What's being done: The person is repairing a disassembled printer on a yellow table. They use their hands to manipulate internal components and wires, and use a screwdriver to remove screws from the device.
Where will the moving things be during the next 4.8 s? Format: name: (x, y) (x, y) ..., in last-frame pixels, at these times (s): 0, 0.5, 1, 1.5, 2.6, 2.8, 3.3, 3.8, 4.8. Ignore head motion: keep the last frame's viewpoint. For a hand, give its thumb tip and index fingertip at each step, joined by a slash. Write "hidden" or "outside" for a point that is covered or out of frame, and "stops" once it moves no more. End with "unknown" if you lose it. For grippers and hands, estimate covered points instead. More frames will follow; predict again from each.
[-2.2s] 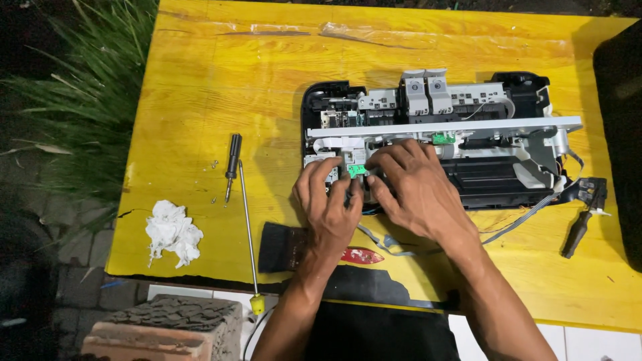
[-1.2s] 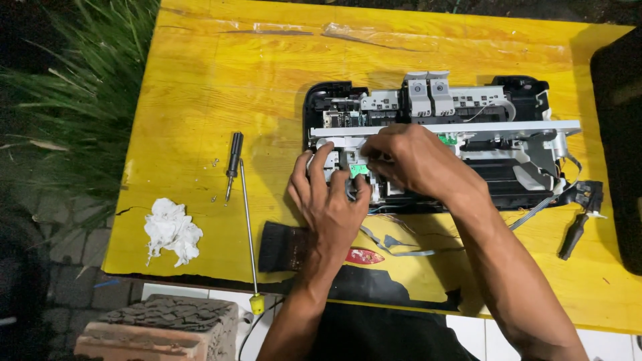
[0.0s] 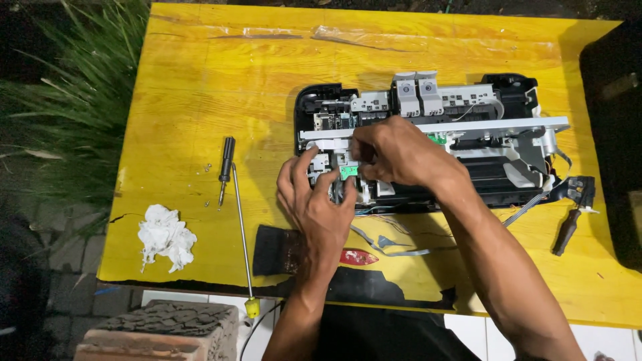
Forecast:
right hand: (365, 169)/(359, 160) (361, 165)/(358, 160) (361, 164)/(360, 162) (362, 164)/(359, 162) (357, 156)/(369, 175) (357, 155)/(365, 174) (362, 158)/(372, 176) (362, 158)/(380, 181) (369, 157)/(376, 173)

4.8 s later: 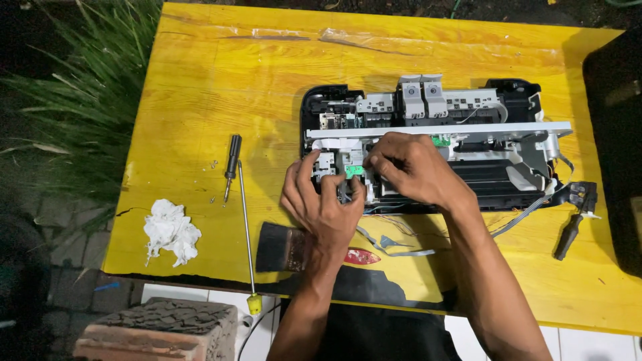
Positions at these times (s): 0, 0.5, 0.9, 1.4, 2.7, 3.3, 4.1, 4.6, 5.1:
left hand: (348, 179)/(342, 179) (353, 179)/(351, 161) (350, 176)/(350, 159) (330, 168)/(335, 159) (349, 183)/(340, 176) (350, 179)/(347, 175) (349, 186)/(342, 177) (350, 184)/(347, 183) (334, 168)/(336, 163)
right hand: (373, 159)/(380, 175) (373, 162)/(381, 176) (372, 170)/(363, 165) (375, 172)/(366, 173) (363, 175)/(358, 170) stops

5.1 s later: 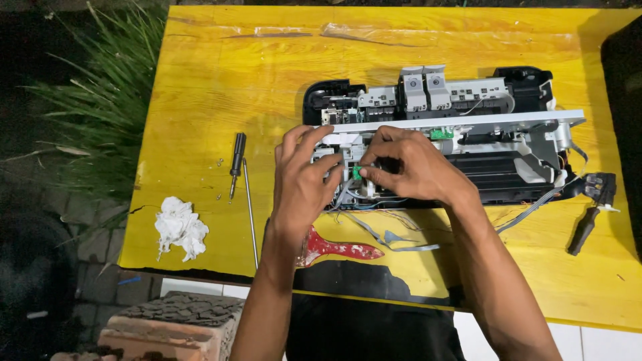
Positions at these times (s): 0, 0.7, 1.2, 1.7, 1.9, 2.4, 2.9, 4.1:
left hand: (338, 165)/(340, 161) (341, 165)/(344, 164) (340, 166)/(341, 165) (341, 165)/(341, 166) (340, 165)/(340, 163) (344, 165)/(343, 161) (340, 164)/(342, 160) (370, 184)/(361, 148)

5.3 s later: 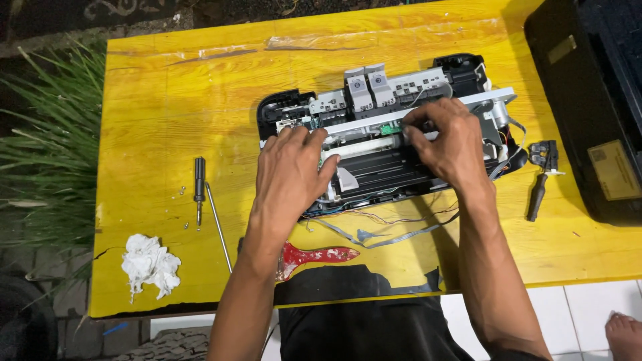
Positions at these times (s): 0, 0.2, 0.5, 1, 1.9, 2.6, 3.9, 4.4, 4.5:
long screwdriver with yellow handle: (227, 256) (227, 256) (227, 256) (227, 256) (227, 256) (227, 256) (223, 232) stops
left hand: (331, 158)/(323, 136) (327, 149)/(324, 129) (320, 145)/(327, 131) (351, 130)/(356, 128) (351, 136)/(357, 134) (370, 141)/(372, 131) (219, 233)/(211, 231) (214, 236)/(215, 237) (212, 236)/(212, 234)
right hand: (411, 132)/(409, 124) (407, 138)/(408, 128) (406, 140)/(405, 130) (383, 139)/(386, 132) (385, 140)/(385, 133) (407, 137)/(404, 128) (313, 209)/(308, 206) (260, 233)/(251, 232) (258, 230)/(239, 229)

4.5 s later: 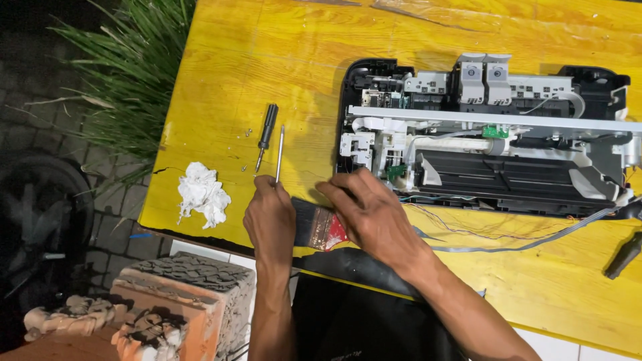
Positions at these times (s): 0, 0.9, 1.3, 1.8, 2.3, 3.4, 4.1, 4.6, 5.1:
long screwdriver with yellow handle: (277, 189) (479, 121) outside outside outside outside outside outside outside
left hand: (275, 189)/(275, 186) (482, 193)/(492, 186) (547, 119)/(574, 98) (607, 114)/(631, 87) (613, 108)/(631, 94) (611, 105)/(630, 95) (608, 105)/(627, 101) (612, 105)/(623, 99) (613, 116)/outside
right hand: (335, 200)/(318, 193) (482, 94)/(472, 103) (588, 109)/(590, 117) (582, 110)/(581, 117) (565, 110)/(581, 111) (558, 113)/(582, 111) (558, 115)/(581, 118) (554, 113)/(579, 116) (545, 121)/(552, 134)

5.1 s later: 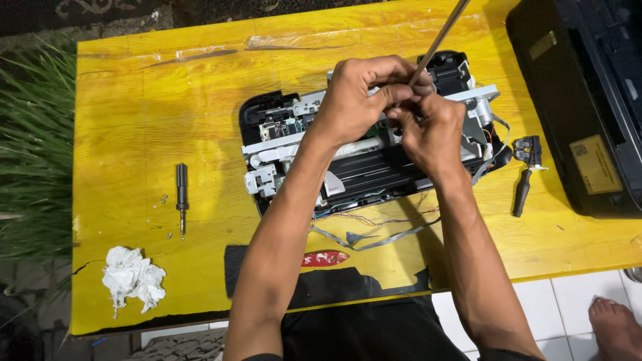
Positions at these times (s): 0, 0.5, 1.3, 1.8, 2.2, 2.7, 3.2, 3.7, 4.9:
long screwdriver with yellow handle: (441, 35) (452, 38) (441, 43) (435, 39) (419, 21) (424, 32) (444, 25) (439, 39) (437, 35)
left hand: (416, 93)/(426, 80) (420, 95)/(417, 90) (411, 102)/(418, 86) (398, 114)/(406, 108) (396, 96)/(390, 104) (392, 106)/(394, 105) (397, 105)/(394, 101) (397, 107)/(396, 104) (397, 116)/(393, 104)
right hand: (393, 106)/(402, 115) (389, 107)/(390, 111) (416, 48)/(435, 55) (410, 56)/(424, 55) (387, 87)/(404, 85) (394, 86)/(399, 88) (392, 83)/(407, 58) (444, 46)/(399, 74) (393, 85)/(397, 82)

